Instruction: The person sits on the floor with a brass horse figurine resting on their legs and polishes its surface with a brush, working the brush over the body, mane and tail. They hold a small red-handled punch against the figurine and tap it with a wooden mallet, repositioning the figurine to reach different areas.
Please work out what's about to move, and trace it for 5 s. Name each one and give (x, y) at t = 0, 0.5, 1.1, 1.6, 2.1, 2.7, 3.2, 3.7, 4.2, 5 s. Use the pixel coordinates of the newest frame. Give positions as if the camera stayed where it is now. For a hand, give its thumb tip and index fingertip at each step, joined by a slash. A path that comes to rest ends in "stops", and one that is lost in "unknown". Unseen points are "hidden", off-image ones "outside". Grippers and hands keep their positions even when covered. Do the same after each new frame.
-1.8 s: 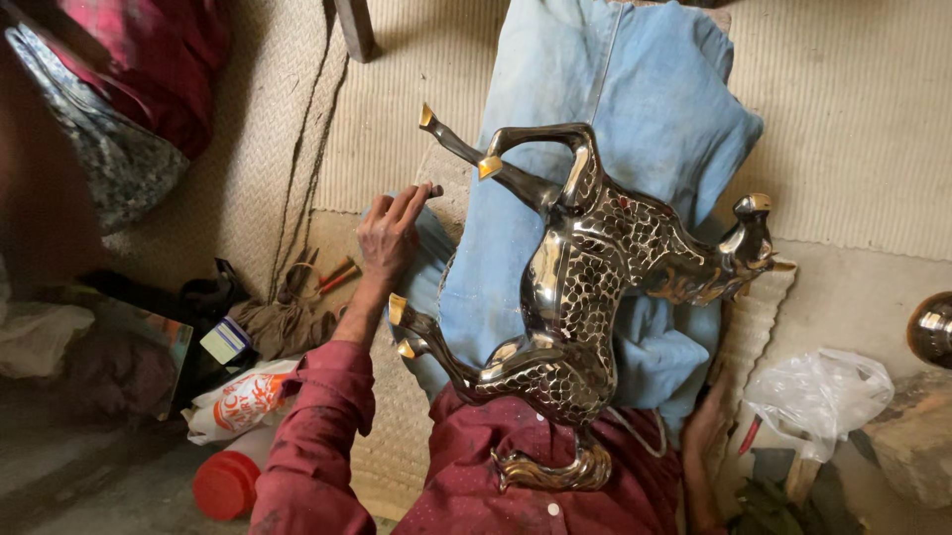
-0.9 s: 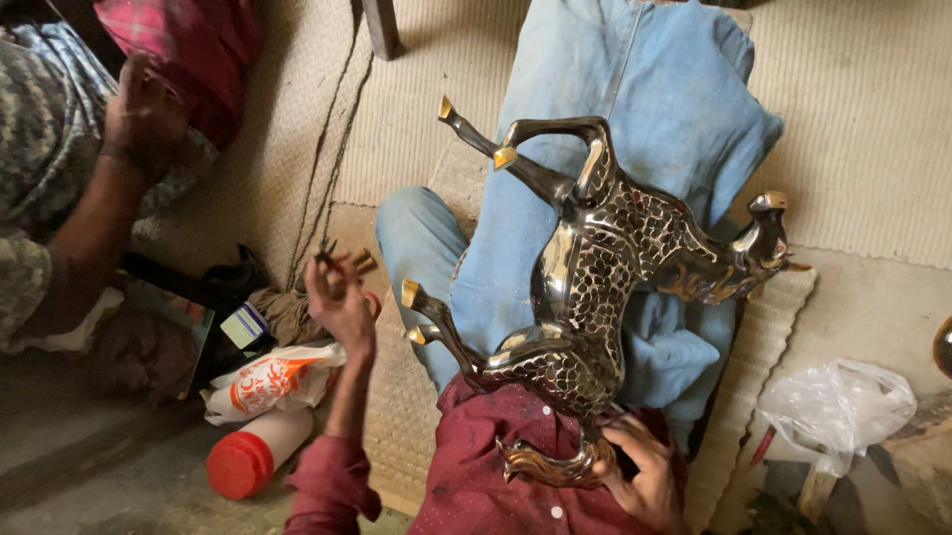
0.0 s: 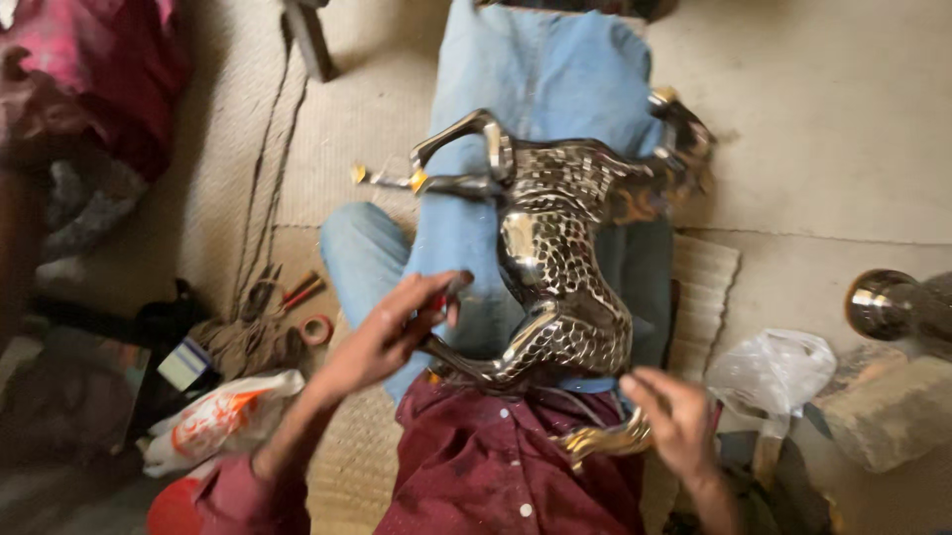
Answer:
black and gold brass horse figurine: (553, 256) (535, 236) (528, 250) (528, 250) (528, 250) (469, 285) (445, 286) (458, 260) (460, 254) (446, 267)
red-handled metal punch: (449, 291) (478, 327) (407, 347) hidden hidden (302, 262) hidden hidden hidden hidden
thin twisted rope: (573, 401) (573, 401) (573, 401) (544, 413) (488, 420) (417, 343) (397, 342) (397, 302) (427, 297) (392, 302)
left hand: (435, 316)/(460, 272) (479, 352)/(488, 314) (409, 357)/(409, 339) (458, 409)/(464, 371) (426, 396)/(430, 368) (312, 278)/(316, 261) (310, 285)/(310, 259) (331, 206)/(341, 187) (346, 221)/(347, 207) (348, 217)/(345, 206)
right hand: (627, 383)/(630, 371) (666, 248)/(650, 244) (598, 386)/(598, 383) (575, 443)/(559, 428) (543, 476)/(529, 460) (516, 419)/(512, 406) (504, 409)/(495, 398) (473, 388)/(473, 374) (569, 375)/(571, 372) (555, 244)/(548, 221)

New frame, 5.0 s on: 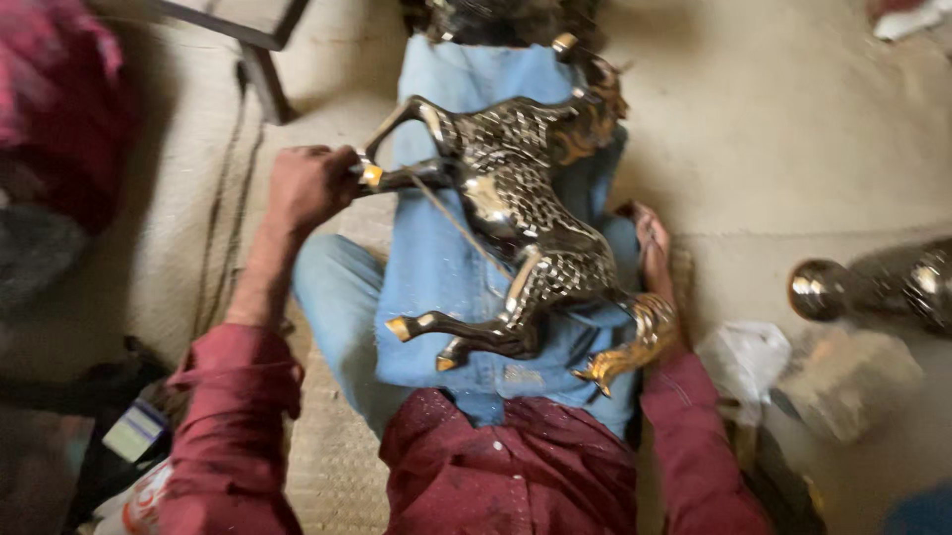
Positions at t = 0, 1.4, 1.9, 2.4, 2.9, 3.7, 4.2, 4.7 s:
black and gold brass horse figurine: (513, 205) (541, 199) (553, 206) stops
red-handled metal punch: hidden (327, 274) (563, 262) (556, 274) (567, 285) (557, 303) (543, 312) (544, 314)
dark wooden mallet: (676, 343) (676, 343) (676, 343) (650, 326) (774, 271) (804, 258) (662, 270) (726, 237)
thin twisted rope: (469, 238) (495, 213) stops
left hand: (383, 158)/(378, 143) (340, 234)/(328, 236) (562, 282)/(583, 244) (555, 298)/(570, 258) (559, 309)/(589, 259) (541, 328)/(574, 280) (522, 335)/(560, 287) (519, 335)/(563, 291)
right hand: (636, 168)/(614, 150) (613, 370)/(635, 331) (635, 352)/(665, 323) (613, 371)/(631, 329) (678, 371)/(677, 340) (682, 362)/(698, 345) (632, 357)/(643, 317) (644, 347)/(668, 318)

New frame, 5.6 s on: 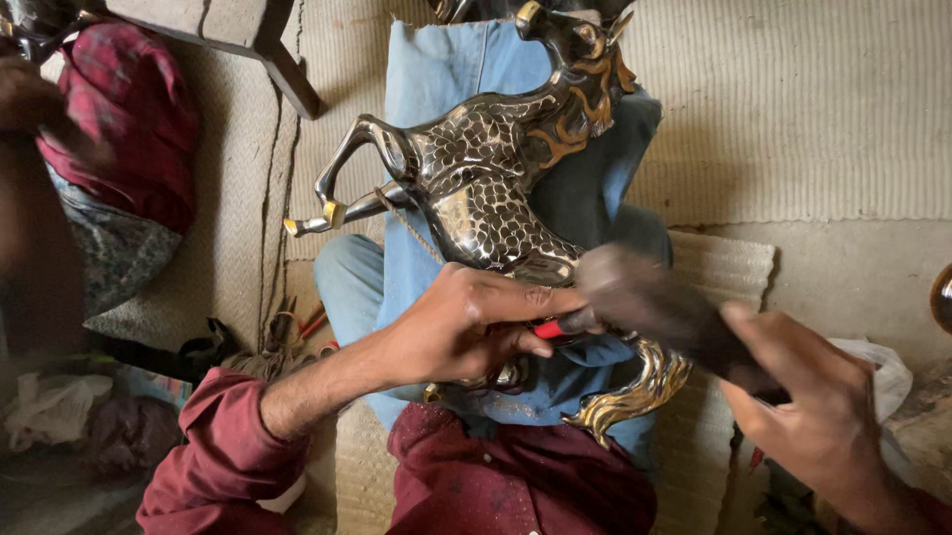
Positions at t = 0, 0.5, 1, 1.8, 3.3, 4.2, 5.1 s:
red-handled metal punch: (561, 325) (566, 326) (569, 313) (564, 307) (489, 245) (568, 319) (579, 328)
dark wooden mallet: (677, 320) (731, 295) (732, 283) (729, 276) (723, 304) (829, 367) (811, 317)
left hand: (543, 353)/(587, 296) (538, 351)/(592, 298) (552, 347)/(595, 279) (543, 339)/(594, 274) (510, 285)/(529, 226) (553, 356)/(602, 284) (551, 350)/(620, 300)
right hand: (732, 373)/(734, 324) (723, 370)/(746, 304) (724, 361)/(766, 283) (728, 351)/(761, 277) (734, 360)/(775, 303) (710, 397)/(754, 395) (750, 377)/(802, 362)

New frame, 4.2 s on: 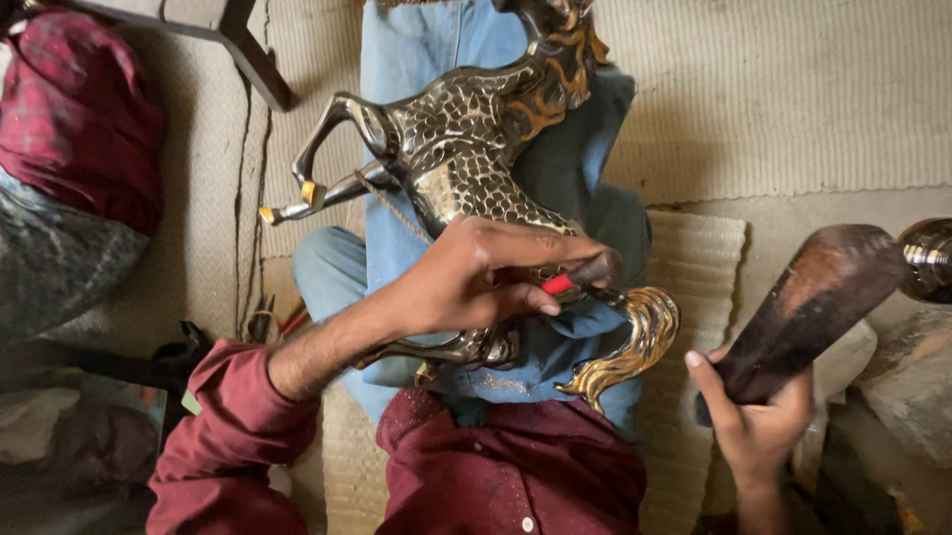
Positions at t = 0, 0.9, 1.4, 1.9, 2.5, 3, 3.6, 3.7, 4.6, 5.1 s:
red-handled metal punch: (570, 278) (580, 286) (580, 291) (584, 285) (581, 287) (577, 283) (576, 287) (577, 286) (578, 278) (344, 232)
dark wooden mallet: (803, 320) (788, 268) (784, 252) (677, 291) (706, 273) (738, 273) (739, 285) (832, 243) (734, 258) (744, 285)
left hand: (556, 316)/(601, 240) (554, 311)/(619, 254) (551, 315)/(611, 262) (555, 310)/(621, 257) (545, 309)/(605, 264) (547, 304)/(611, 252) (555, 313)/(606, 260) (556, 313)/(609, 257) (553, 298)/(607, 251) (366, 245)/(360, 190)
right hand: (698, 357)/(737, 351) (735, 329)/(781, 310) (723, 326)/(759, 294) (713, 338)/(741, 285) (717, 334)/(750, 283) (723, 329)/(752, 295) (728, 330)/(772, 282) (725, 325)/(762, 294) (734, 323)/(768, 255) (692, 308)/(787, 261)

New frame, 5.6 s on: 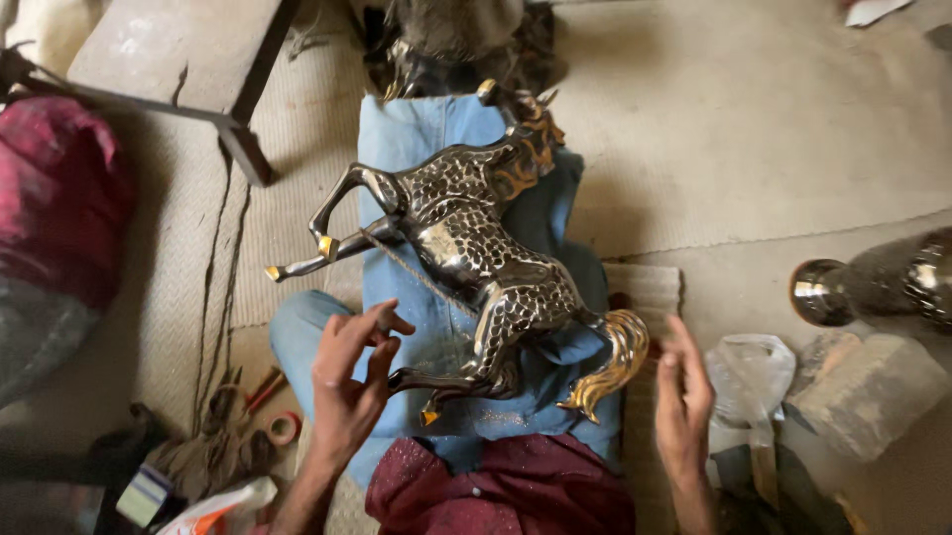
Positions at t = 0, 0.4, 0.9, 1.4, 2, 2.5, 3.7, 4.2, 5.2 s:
black and gold brass horse figurine: (470, 250) (469, 255) (481, 232) (548, 208) stops
red-handled metal punch: (378, 327) (383, 314) (454, 292) (600, 253) (606, 259) (621, 273) (620, 281) stops
dark wooden mallet: (667, 323) (658, 332) (658, 332) (658, 332) (690, 337) (744, 316) (855, 242) (806, 243) (817, 249)
left hand: (389, 344)/(392, 306) (389, 330)/(396, 293) (444, 311)/(463, 277) (603, 286)/(615, 218) (610, 288)/(621, 228) (612, 300)/(641, 237) (602, 304)/(638, 245) (609, 309)/(639, 258) (598, 306)/(648, 250)
right hand: (661, 351)/(669, 316) (627, 347)/(630, 316) (623, 345)/(628, 312) (650, 358)/(668, 327) (634, 378)/(668, 323) (687, 369)/(725, 331) (723, 369)/(765, 312) (716, 355)/(743, 320) (712, 357)/(744, 301)

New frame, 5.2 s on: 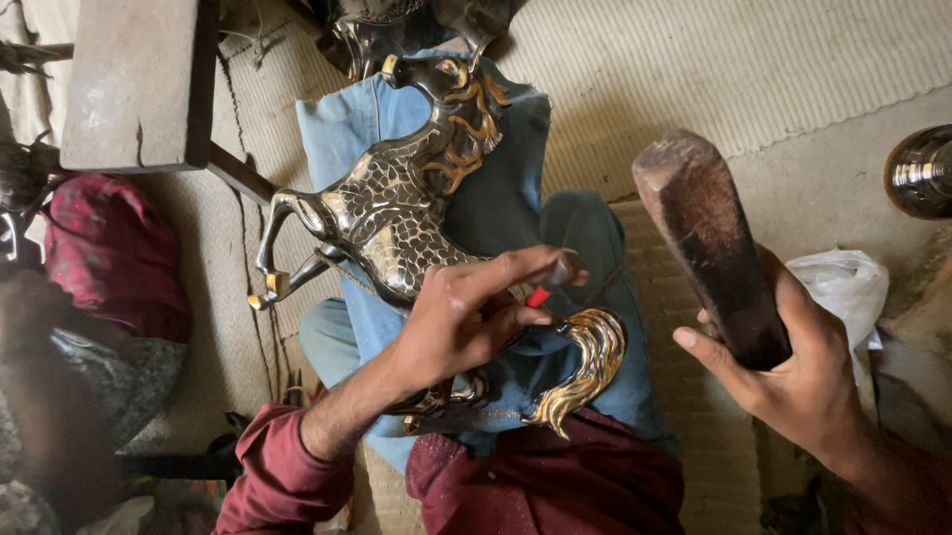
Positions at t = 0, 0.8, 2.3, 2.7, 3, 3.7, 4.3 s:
red-handled metal punch: (544, 290) (545, 296) (547, 296) (549, 296) (548, 296) (540, 300) (516, 303)
dark wooden mallet: (711, 250) (644, 273) (648, 271) (675, 253) (668, 265) (656, 285) (709, 284)
left hand: (527, 312)/(560, 247) (525, 316)/(562, 257) (538, 325)/(566, 253) (538, 325)/(568, 252) (537, 327)/(570, 256) (525, 326)/(555, 259) (518, 330)/(534, 267)
right hand: (688, 334)/(723, 263) (709, 331)/(704, 253) (702, 318)/(710, 247) (698, 326)/(713, 277) (698, 328)/(717, 259) (692, 341)/(712, 279) (651, 349)/(688, 319)

